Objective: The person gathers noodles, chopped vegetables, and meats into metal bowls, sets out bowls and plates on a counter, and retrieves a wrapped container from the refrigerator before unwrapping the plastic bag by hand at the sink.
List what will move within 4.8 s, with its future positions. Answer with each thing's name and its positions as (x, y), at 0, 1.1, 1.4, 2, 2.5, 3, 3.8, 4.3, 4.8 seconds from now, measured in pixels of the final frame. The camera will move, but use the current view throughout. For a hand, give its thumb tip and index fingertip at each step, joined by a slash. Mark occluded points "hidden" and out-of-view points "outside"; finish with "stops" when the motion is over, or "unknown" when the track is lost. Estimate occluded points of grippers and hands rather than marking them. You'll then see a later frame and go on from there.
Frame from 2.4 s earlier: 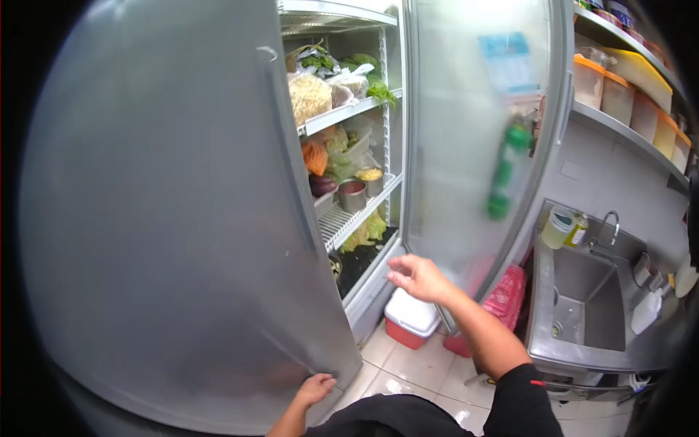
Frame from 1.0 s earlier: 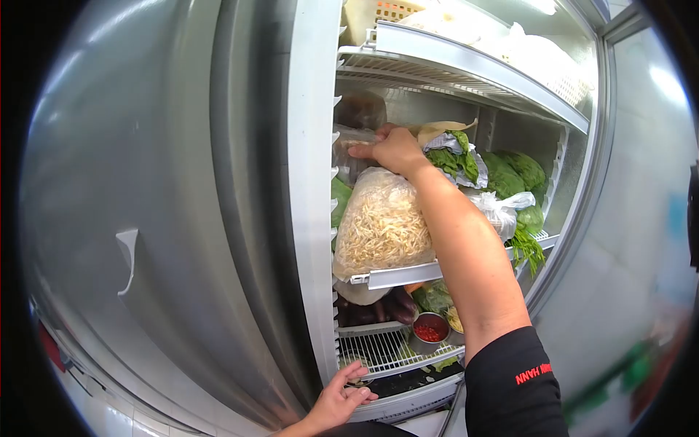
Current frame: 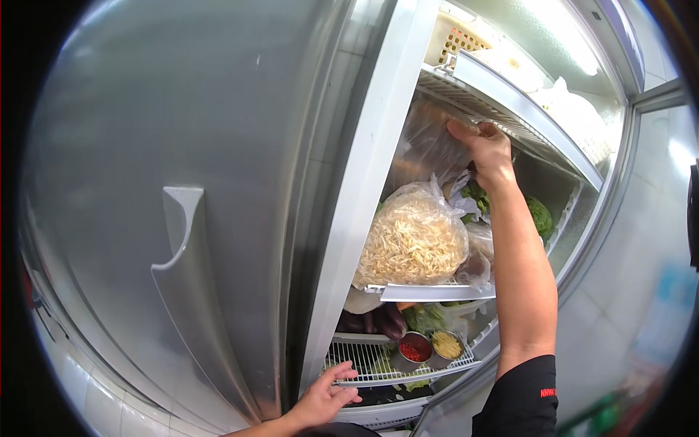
plastic-wrapped round tub of brown sauce: (433, 144) (483, 162) (503, 167) (525, 190) (574, 225) outside hidden hidden hidden
crumpled clear plastic bag: hidden (470, 136) (496, 140) (527, 155) (585, 171) (508, 412) hidden hidden hidden
left hand: (352, 391)/(348, 365) (465, 177)/(415, 141) (494, 162)/(450, 148) (537, 175)/(483, 160) (575, 235)/(518, 189) outside/(435, 409) unknown
right hand: (452, 126)/(469, 128) (524, 160)/(533, 161) (548, 164)/(557, 163) (576, 194)/(570, 193) (631, 228)/(628, 217) outside unknown

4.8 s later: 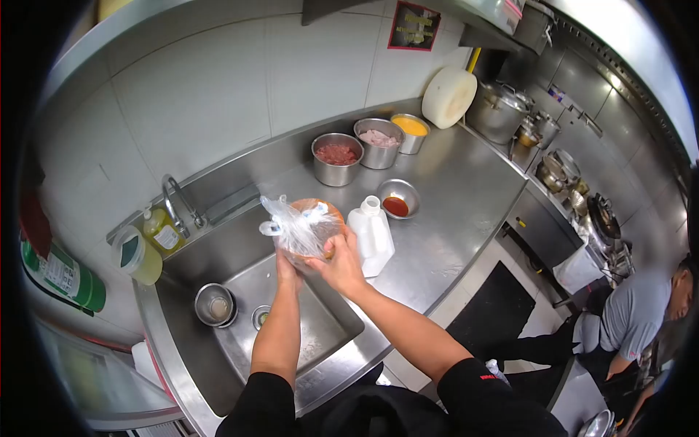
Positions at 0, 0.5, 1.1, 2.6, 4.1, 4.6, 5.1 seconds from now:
plastic-wrapped round tub of brown sauce: (312, 233) (326, 208) (325, 210) (322, 212) (323, 208) stops
white plastic jug: (371, 237) (370, 236) (381, 261) stops
crumpled clear plastic bag: (294, 225) (307, 195) (304, 194) (294, 181) (275, 185) stops
left hand: (278, 241)/(291, 233) (320, 263)/(303, 257) (315, 212)/(289, 205) (296, 193)/(290, 189) (302, 226)/(292, 210) (299, 218)/(287, 199) (294, 188)/(292, 185)
right hand: (309, 262)/(330, 247) (372, 215)/(376, 195) (380, 217)/(384, 198) (318, 195)/(333, 188) (350, 205)/(357, 205) (347, 206)/(350, 196) (341, 188)/(341, 180)

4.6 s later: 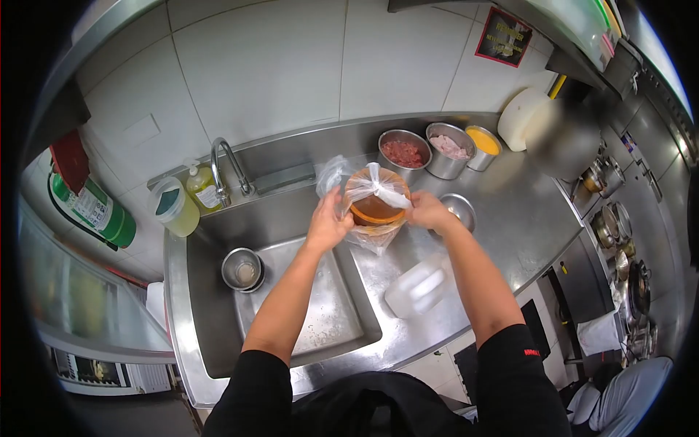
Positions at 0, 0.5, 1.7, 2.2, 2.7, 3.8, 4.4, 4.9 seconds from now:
plastic-wrapped round tub of brown sauce: (376, 205) (375, 205) (377, 205) (383, 205) (373, 191) (352, 205) (362, 216) (362, 220)
left hand: (348, 214)/(340, 190) (351, 181)/(349, 177) (365, 187)/(357, 180) (370, 194)/(372, 178) (350, 181)/(359, 179) (330, 196)/(339, 186) (338, 202)/(346, 194) (343, 202)/(351, 197)
right hand: (401, 213)/(407, 202) (400, 193)/(402, 184) (410, 200)/(419, 194) (410, 192)/(408, 195) (426, 212)/(444, 208) (385, 201)/(395, 197) (380, 211)/(404, 195) (387, 215)/(404, 200)

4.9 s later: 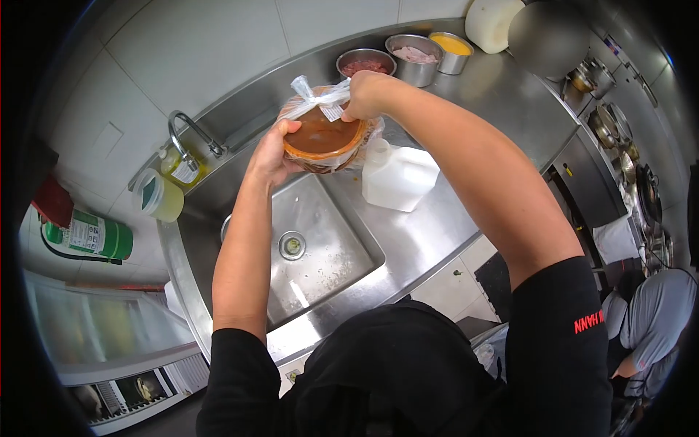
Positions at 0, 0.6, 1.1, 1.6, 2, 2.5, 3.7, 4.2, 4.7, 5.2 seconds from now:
left hand: (297, 122)/(309, 118) (295, 123)/(308, 119) (298, 124)/(307, 117) (304, 118)/(312, 111) (307, 116)/(315, 111) (309, 115)/(315, 111) (309, 111)/(314, 105) (308, 109)/(313, 103) stops
right hand: (346, 122)/(363, 104) (345, 122)/(365, 117) (348, 125)/(359, 121) (354, 128)/(370, 117) (357, 130)/(371, 120) (359, 129)/(373, 120) stops

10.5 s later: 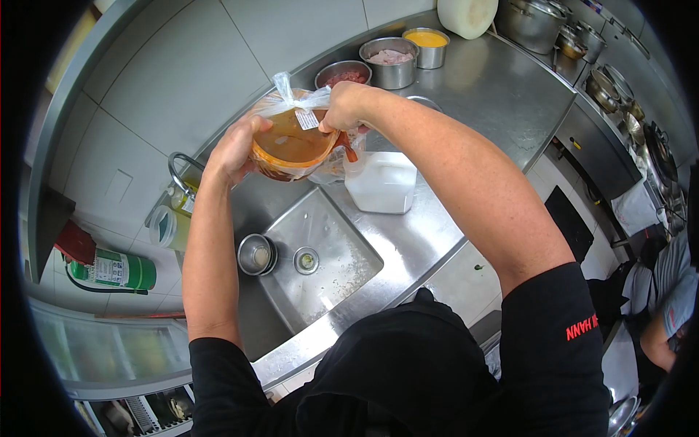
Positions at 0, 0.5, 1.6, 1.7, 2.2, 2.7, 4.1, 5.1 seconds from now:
left hand: (265, 122)/(271, 115) (265, 121)/(272, 117) (265, 119)/(271, 110) (265, 119)/(271, 110) (265, 118)/(272, 110) (265, 120)/(269, 112) (279, 118)/(281, 112) (283, 116)/(285, 112)
right hand: (321, 136)/(338, 122) (320, 135)/(338, 122) (320, 136)/(341, 124) (320, 134)/(341, 124) (319, 133)/(343, 127) (319, 133)/(339, 129) (327, 139)/(338, 140) (329, 141)/(338, 142)

